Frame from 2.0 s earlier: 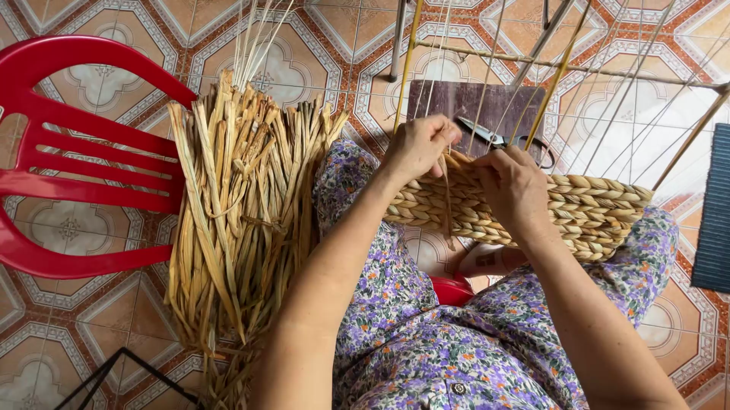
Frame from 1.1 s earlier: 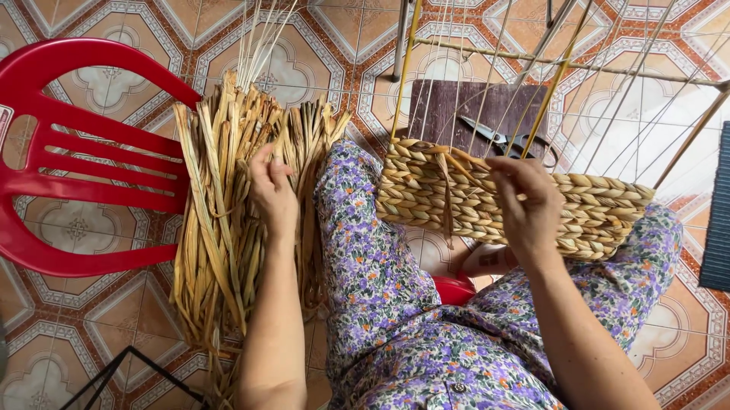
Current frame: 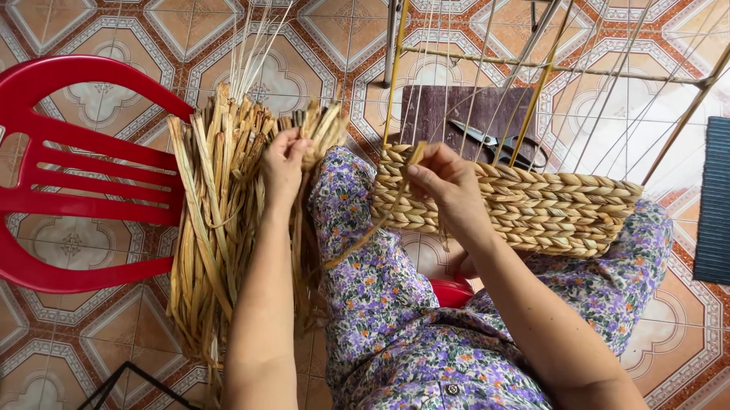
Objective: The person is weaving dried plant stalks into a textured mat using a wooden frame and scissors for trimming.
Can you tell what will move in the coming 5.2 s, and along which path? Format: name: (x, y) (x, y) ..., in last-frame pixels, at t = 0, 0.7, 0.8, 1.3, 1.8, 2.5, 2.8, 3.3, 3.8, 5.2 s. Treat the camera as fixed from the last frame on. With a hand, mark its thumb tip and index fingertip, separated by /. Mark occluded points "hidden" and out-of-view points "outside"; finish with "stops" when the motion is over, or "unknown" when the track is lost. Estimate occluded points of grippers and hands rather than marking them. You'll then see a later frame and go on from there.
thin dried stalk: (380, 224) (381, 234) (383, 241) (351, 223) (400, 248) stops
long dried stalk: (310, 134) (287, 153) (272, 147) (356, 127) (648, 266) (590, 208) (587, 207) (589, 210) (592, 213) (545, 182)
short brownish dried stalk: (443, 228) (443, 228) (443, 228) (443, 228) (443, 228) (443, 228) (443, 228) (475, 250) (549, 126) (592, 172)
left hand: (307, 142)/(307, 135) (273, 164)/(274, 170) (252, 154)/(251, 165) (324, 144)/(334, 145) (400, 183)/(402, 181) (439, 159)/(431, 152) (439, 174)/(448, 143) (455, 146)/(447, 139) (450, 150)/(444, 147) (471, 151)/(469, 148)
right hand: (415, 166)/(414, 165) (414, 178)/(411, 180) (416, 177)/(412, 174) (404, 140)/(405, 103) (647, 151)/(620, 140) (461, 158)/(463, 149) (447, 160)/(449, 156) (459, 189)/(461, 168) (481, 162)/(473, 154) (477, 184)/(484, 171)

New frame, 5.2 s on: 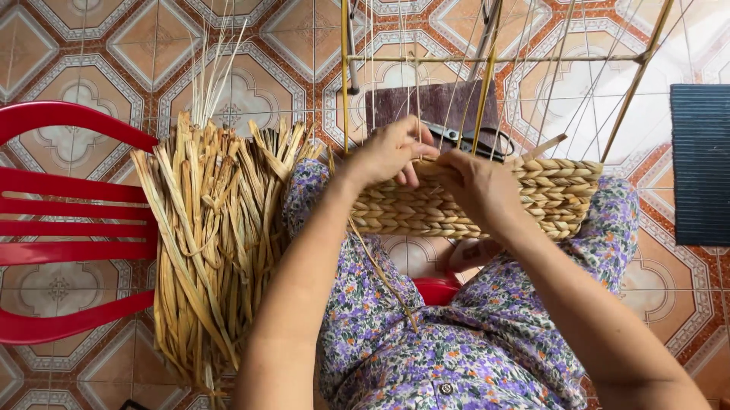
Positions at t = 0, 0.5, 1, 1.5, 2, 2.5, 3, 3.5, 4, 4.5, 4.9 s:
long dried stalk: (502, 166) (575, 123) (578, 104) (599, 191) (588, 184) (573, 210) (502, 234) (512, 237) (618, 182) (551, 69) (500, 55)
short brownish dried stalk: (536, 151) (446, 162) (453, 157) (451, 172) (453, 152) (500, 106) (477, 94) (524, 153) (488, 168) (452, 182) (464, 179)
left hand: (428, 144)/(427, 142) (426, 153)/(426, 146) (435, 153)/(436, 152) (418, 133)/(418, 129) (444, 155)/(453, 151) (444, 152)/(444, 149) (448, 152)/(451, 151) (456, 137)/(456, 144) (460, 149)/(455, 146) (457, 142)/(449, 139) (456, 150)/(450, 150)
right hand: (438, 176)/(444, 163) (460, 142)/(456, 129) (493, 133)/(480, 130) (476, 161)/(485, 158) (458, 155)/(462, 149) (465, 132)/(463, 130) (476, 150)/(471, 133) (498, 163)/(506, 165) (497, 166)/(496, 159) (460, 201)/(462, 197) (472, 134)/(481, 124)

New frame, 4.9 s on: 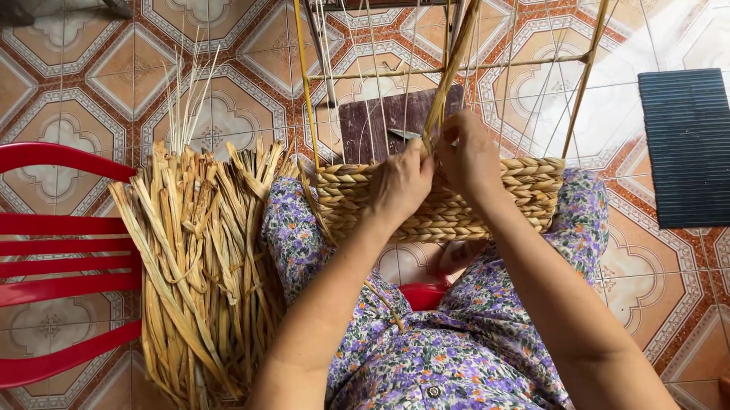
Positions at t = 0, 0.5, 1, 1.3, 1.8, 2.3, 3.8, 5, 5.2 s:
long dried stalk: (454, 63) (420, 98) (537, 187) (566, 178) (595, 204) (499, 221) (516, 225) stops
wide dried stalk: hidden hidden hidden hidden hidden hidden (246, 189) (462, 159) (513, 152)
short brownish dried stalk: (439, 183) (453, 178) (463, 189) (457, 186) (461, 144) (479, 150) hidden hidden hidden
left hand: (429, 155)/(423, 155) (432, 148)/(434, 147) (389, 132)/(393, 120) (423, 164)/(446, 156) (457, 152)/(453, 152) (456, 144)/(460, 142) (260, 210)/(255, 209) (285, 183)/(279, 170) (423, 158)/(424, 151)
right hand: (442, 138)/(449, 127) (466, 122)/(462, 125) (550, 180)/(551, 181) (466, 210)/(480, 190) (512, 132)/(498, 128) (463, 159)/(463, 140) (291, 217)/(292, 173) unknown

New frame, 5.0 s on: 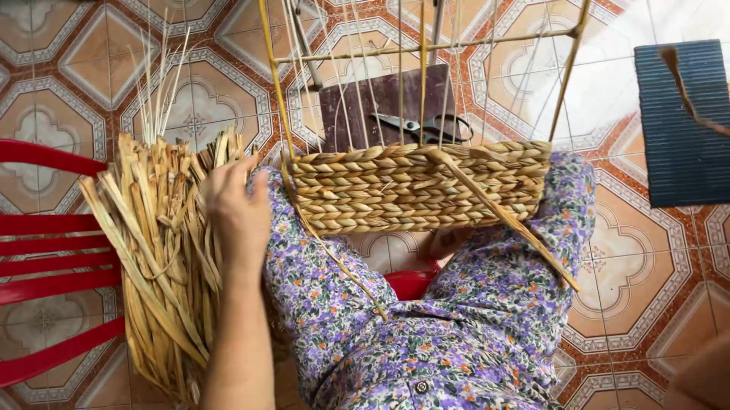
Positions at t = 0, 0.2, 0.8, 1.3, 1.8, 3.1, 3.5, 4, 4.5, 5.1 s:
woven mat on wooden frame: (417, 188) (426, 189) (431, 188) (434, 185) (440, 188) (437, 188) (439, 191) (435, 193) stops
long dried stalk: (508, 219) (508, 219) (503, 234) (496, 216) (539, 84) (576, 171) (572, 148) (527, 170) (552, 217) (554, 205)
wide dried stalk: (454, 151) (506, 144) (564, 176) (570, 174) (581, 181) (587, 191) (619, 163) (580, 120) (588, 78) (590, 184)
left hand: (273, 178)/(267, 165) (414, 150)/(415, 144) (442, 147)/(437, 139) (450, 131)/(444, 123) (457, 143)/(449, 140) (467, 143)/(457, 124) (477, 155)/(474, 151) (464, 149)/(470, 141) (476, 153)/(482, 148) (478, 142)/(475, 124)

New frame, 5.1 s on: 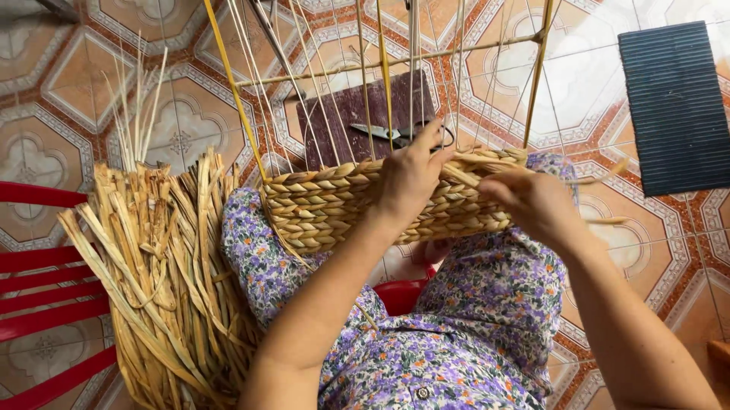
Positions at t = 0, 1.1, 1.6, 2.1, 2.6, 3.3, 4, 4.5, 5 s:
long dried stalk: (530, 199) (526, 190) (497, 182) (543, 140) (581, 161) (521, 190) (505, 145) (492, 156) (510, 158)
wide dried stalk: (559, 179) (498, 156) (545, 136) (484, 156) (535, 144) (594, 140) (622, 107) (684, 143) (657, 185)
left hand: (443, 145)/(438, 126) (459, 149)/(463, 145) (462, 137)/(454, 122) (472, 153)/(470, 154) (452, 144)/(459, 137) (479, 134)/(478, 135) (490, 153)/(484, 150) (481, 140)/(480, 134) (479, 103)/(480, 106)
right hand: (489, 188)/(490, 186) (503, 160)/(515, 151) (487, 192)/(495, 176) (504, 147)/(506, 142) (486, 136)/(481, 138) (517, 162)/(528, 158) (517, 139)/(520, 139) (525, 139)/(511, 135) (531, 162)/(532, 160)

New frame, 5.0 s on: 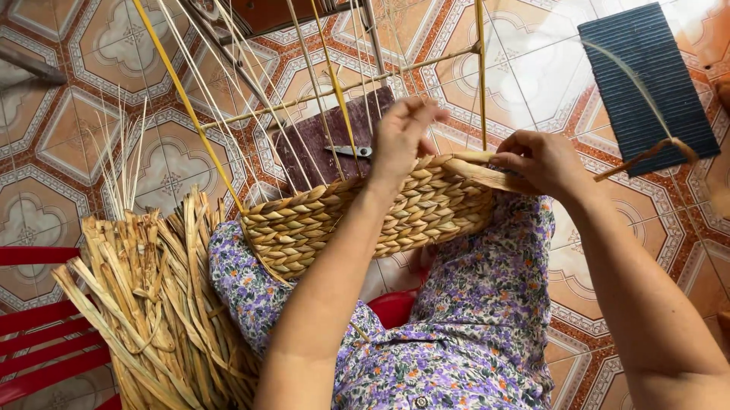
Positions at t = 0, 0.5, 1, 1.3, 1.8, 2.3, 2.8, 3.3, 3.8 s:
long dried stalk: (479, 157) (473, 169) (503, 180) (492, 178) (503, 185) (493, 173) (465, 105) (513, 120) (466, 132)
wide dried stalk: (622, 169) (479, 163) (492, 102) (508, 100) (507, 153) (502, 147) (491, 151) stops
left hand: (436, 110)/(438, 112) (449, 140)/(443, 130) (458, 149)/(454, 135) (449, 141)/(449, 137) (468, 140)/(476, 140) (465, 137)/(457, 124) (459, 131)/(452, 131) (469, 130)/(466, 120) (477, 129)/(478, 131)
right hand: (498, 160)/(501, 157) (495, 173)/(497, 163) (477, 136)/(467, 133) (521, 110)/(516, 113) (504, 155)/(504, 148) (510, 175)/(505, 173) (481, 92)/(476, 82) (514, 118)/(509, 120) (493, 158)/(492, 150)

